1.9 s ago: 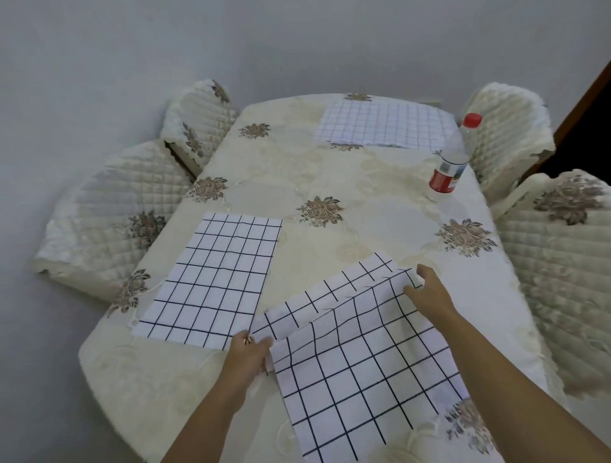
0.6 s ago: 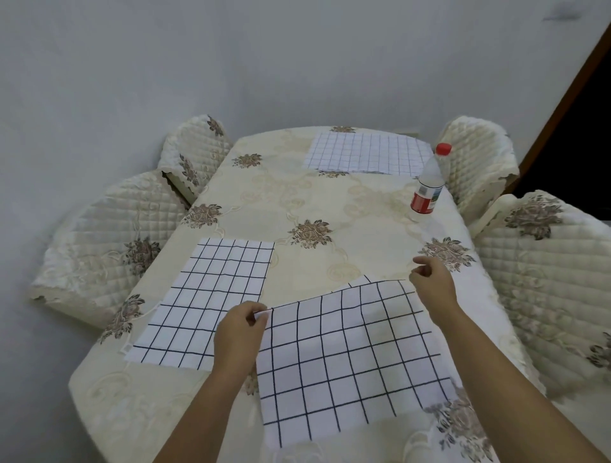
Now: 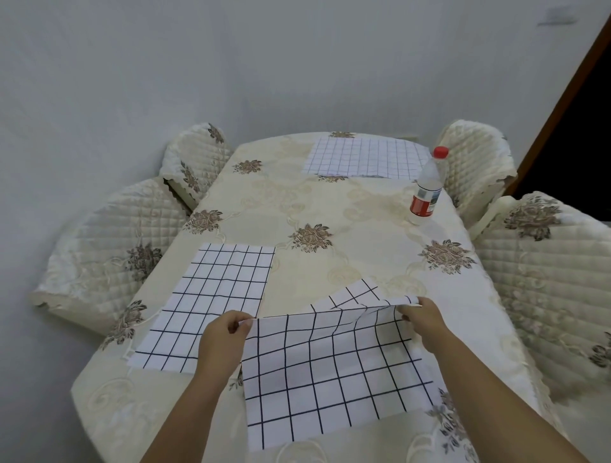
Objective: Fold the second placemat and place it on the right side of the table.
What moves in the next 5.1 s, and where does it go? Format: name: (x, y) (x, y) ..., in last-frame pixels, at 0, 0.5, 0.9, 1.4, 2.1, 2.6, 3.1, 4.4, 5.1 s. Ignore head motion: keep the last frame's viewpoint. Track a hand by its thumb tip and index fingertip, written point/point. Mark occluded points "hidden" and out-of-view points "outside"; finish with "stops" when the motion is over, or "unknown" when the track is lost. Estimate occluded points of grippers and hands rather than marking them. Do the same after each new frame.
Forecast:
white black-grid placemat: (336, 368) (330, 350) (360, 272) (397, 275) (332, 293) (335, 296) (344, 329) (386, 329) (383, 326)
left hand: (248, 318)/(254, 323) (240, 307)/(246, 312) (251, 267)/(256, 276) (294, 298)/(301, 305) (305, 360)/(309, 364) (318, 361)/(311, 338) (302, 392)/(301, 365) (338, 356)/(346, 330) (348, 359)/(343, 340)
right hand: (398, 308)/(406, 303) (407, 281)/(409, 282) (450, 210)/(455, 211) (445, 177)/(445, 164) (365, 356)/(373, 325) (371, 349)/(376, 324) (368, 353)/(375, 321) (405, 358)/(411, 326) (408, 344)/(414, 317)

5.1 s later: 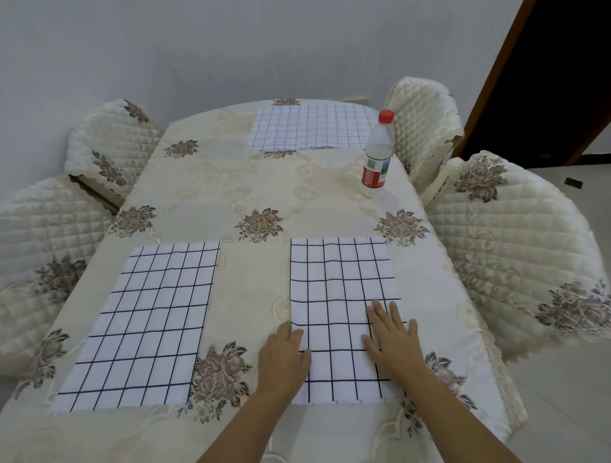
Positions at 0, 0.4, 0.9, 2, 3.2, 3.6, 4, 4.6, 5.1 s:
left hand: (307, 356)/(301, 335) (326, 319)/(323, 317) (319, 273)/(313, 264) (315, 274)/(310, 258) (286, 332)/(282, 309) (301, 353)/(306, 336) (289, 371)/(285, 343) (316, 371)/(316, 344) (279, 338)/(279, 316)
right hand: (365, 334)/(371, 300) (334, 315)/(335, 305) (328, 258)/(331, 262) (335, 270)/(338, 254) (379, 318)/(388, 292) (348, 351)/(348, 332) (366, 364)/(375, 328) (347, 365)/(351, 342) (412, 329)/(415, 306)

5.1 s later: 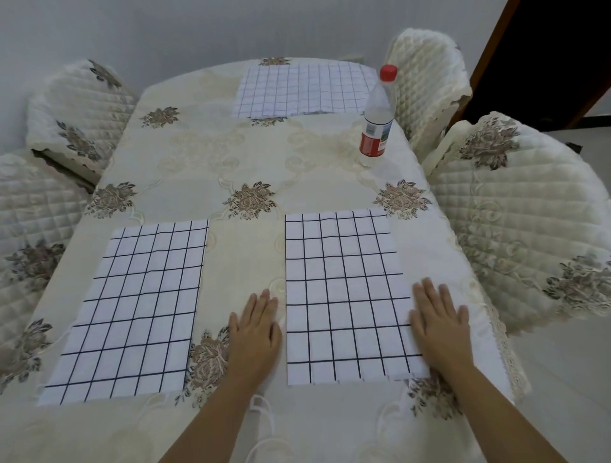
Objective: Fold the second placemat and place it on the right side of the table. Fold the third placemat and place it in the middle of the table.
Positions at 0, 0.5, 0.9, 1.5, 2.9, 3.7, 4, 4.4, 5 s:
left hand: (275, 322)/(275, 299) (325, 286)/(320, 270) (291, 247)/(285, 232) (282, 239)/(274, 223) (322, 375)/(322, 342) outside outside outside outside
right hand: (415, 308)/(417, 283) (352, 274)/(352, 255) (404, 237)/(405, 223) (378, 231)/(382, 213) (367, 367)/(369, 339) outside outside outside outside

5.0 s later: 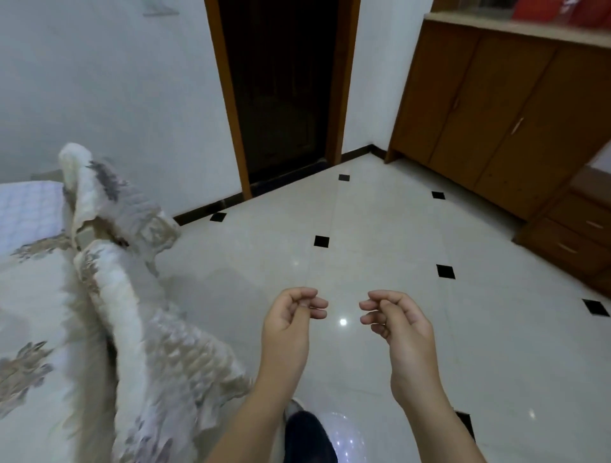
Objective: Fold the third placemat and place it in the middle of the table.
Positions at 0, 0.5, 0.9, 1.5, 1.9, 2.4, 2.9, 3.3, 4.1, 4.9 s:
white black-grid placemat: (21, 215) (21, 215) (21, 215) (21, 215) (21, 215) (21, 215) (21, 215) (21, 215) (21, 215) outside
white grid placemat, pale side up: (55, 205) (55, 205) (55, 205) (55, 205) (55, 205) (55, 205) (55, 205) (55, 205) (55, 205) (19, 182)
left hand: (306, 300)/(319, 294) (264, 169)/(271, 161) (233, 111)/(238, 103) (131, 93)/(133, 85) (60, 90)/(61, 81) outside outside (13, 185)/(9, 189) (56, 182)/(58, 188) (5, 159)/outside
right hand: (381, 304)/(366, 297) (305, 158)/(294, 153) (266, 97)/(258, 93) (156, 82)/(149, 79) (80, 78)/(73, 76) outside outside outside (43, 173)/(37, 184) outside

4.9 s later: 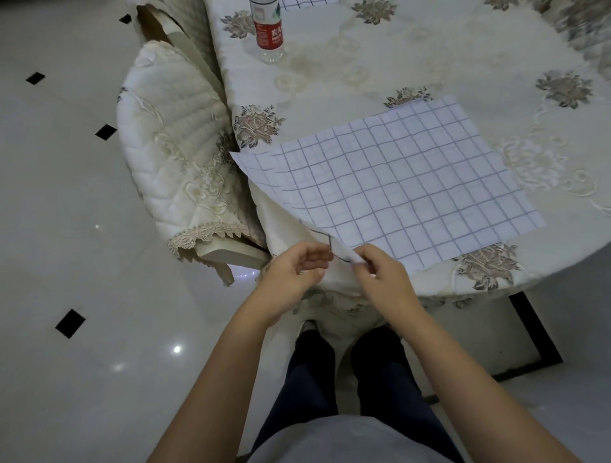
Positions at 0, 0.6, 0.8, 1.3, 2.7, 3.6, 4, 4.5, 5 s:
white black-grid placemat: (396, 189) (428, 190) (420, 190) (410, 212) (390, 219) (397, 217) (417, 202) (451, 211) (474, 212)
white grid placemat, pale side up: (272, 186) (347, 202) (351, 215) (324, 258) (274, 263) (269, 253) (332, 205) stops
left hand: (321, 269)/(331, 249) (330, 208)/(293, 158) (317, 207)/(301, 167) (299, 205)/(272, 208) (297, 299)/(297, 276) (293, 288)/(292, 265) (310, 266)/(280, 221) (341, 219)/(331, 184) (392, 162)/(391, 168)
right hand: (352, 258)/(347, 267) (474, 261)/(471, 256) (465, 276)/(467, 280) (391, 313)/(418, 312) (336, 307)/(325, 280) (341, 339)/(329, 279) (396, 268)/(386, 271) (545, 265)/(537, 265) outside/(610, 193)

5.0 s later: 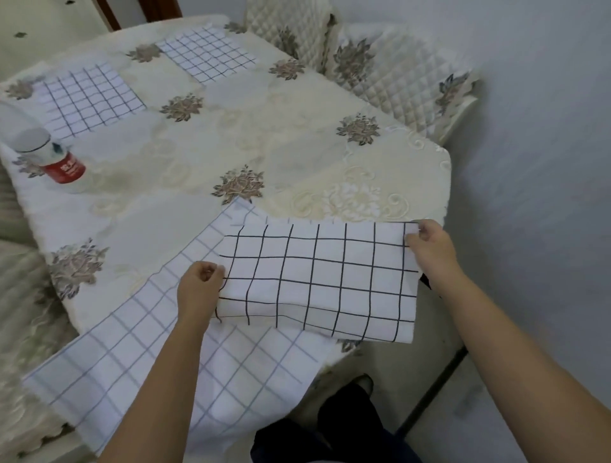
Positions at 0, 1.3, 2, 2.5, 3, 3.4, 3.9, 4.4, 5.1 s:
white black-grid placemat: (317, 277) (313, 269) (310, 262) (310, 265) (310, 267) (310, 270) (308, 266) (372, 222) (398, 165)
left hand: (220, 264)/(221, 270) (301, 322)/(302, 283) (220, 305)/(221, 289) (225, 301)/(228, 305) (223, 317)/(223, 312) (227, 311)/(216, 301) (313, 317)/(320, 284) (376, 269)/(388, 256) (386, 146)/(388, 154)
right hand: (407, 234)/(403, 225) (357, 328)/(341, 277) (402, 291)/(401, 276) (401, 292)/(397, 292) (402, 294)/(406, 309) (405, 309)/(410, 315) (409, 292)/(408, 283) (459, 209)/(455, 198) (404, 135)/(398, 113)

